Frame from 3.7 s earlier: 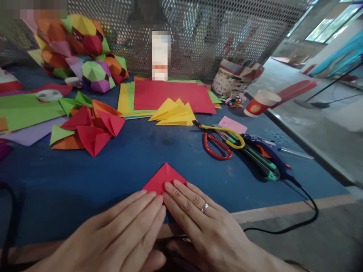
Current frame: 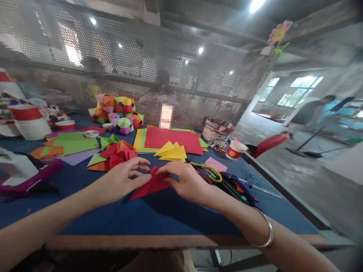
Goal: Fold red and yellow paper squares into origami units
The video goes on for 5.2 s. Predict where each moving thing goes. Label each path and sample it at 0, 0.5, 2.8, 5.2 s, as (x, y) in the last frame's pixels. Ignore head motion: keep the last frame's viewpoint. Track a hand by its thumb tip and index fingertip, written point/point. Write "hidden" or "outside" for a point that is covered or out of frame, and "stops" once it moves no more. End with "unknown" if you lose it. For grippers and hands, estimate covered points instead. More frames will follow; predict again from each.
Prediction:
red origami paper square: (153, 184) (159, 190) (160, 205) (160, 199)
left hand: (152, 174)/(151, 168) (152, 182)/(153, 170) unknown
right hand: (163, 177)/(154, 177) (179, 192)/(176, 200) (173, 197)/(177, 208) (174, 194)/(175, 184)

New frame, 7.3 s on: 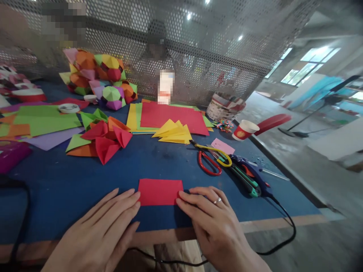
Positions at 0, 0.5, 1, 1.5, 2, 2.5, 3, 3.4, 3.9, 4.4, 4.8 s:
red origami paper square: (161, 192) (161, 189) (172, 184) (177, 165) (172, 150) (160, 147) (154, 144) stops
scissors with red and yellow handles: (210, 157) (210, 157) (210, 157) (210, 157) (210, 157) (203, 155) (201, 176) (195, 180) (193, 181) stops
left hand: (131, 222)/(143, 205) (136, 200)/(137, 184) (154, 159)/(162, 165) (203, 186)/(189, 168) (198, 169)/(185, 157) (182, 161)/(173, 158) (176, 154)/(168, 151) (173, 156)/(171, 152) stops
right hand: (196, 206)/(176, 202) (165, 202)/(168, 185) (183, 163)/(176, 174) (197, 149)/(190, 139) (184, 159)/(183, 142) (213, 159)/(208, 152) (191, 176)/(187, 176) (180, 187)/(185, 188) (174, 190)/(185, 188) (173, 189)/(187, 189) (174, 185)/(182, 185)

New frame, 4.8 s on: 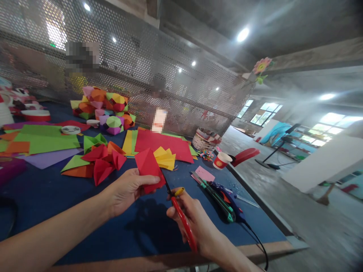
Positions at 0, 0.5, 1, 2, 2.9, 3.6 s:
red origami paper square: (149, 169) (149, 170) (156, 178) (160, 185) (163, 179) (160, 186)
scissors with red and yellow handles: (178, 204) (190, 191) (212, 193) stops
left hand: (162, 178)/(162, 176) (162, 178)/(161, 179) (172, 189)/(163, 190) (175, 208)/(166, 201) (173, 186)/(164, 174) (171, 198)/(166, 187)
right hand: (163, 207)/(169, 207) (186, 191)/(186, 187) (176, 180)/(172, 183) (170, 167)/(171, 178) (165, 188)/(175, 195) (164, 205)/(159, 188)

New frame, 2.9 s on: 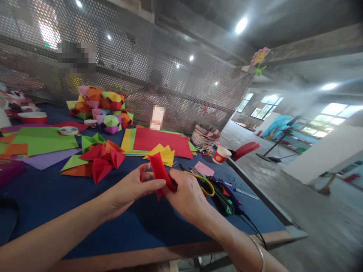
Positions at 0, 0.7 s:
red origami paper square: (161, 175) (158, 182)
left hand: (170, 181)/(162, 171) (168, 192)/(164, 183)
right hand: (163, 183)/(173, 190) (163, 200)/(158, 184)

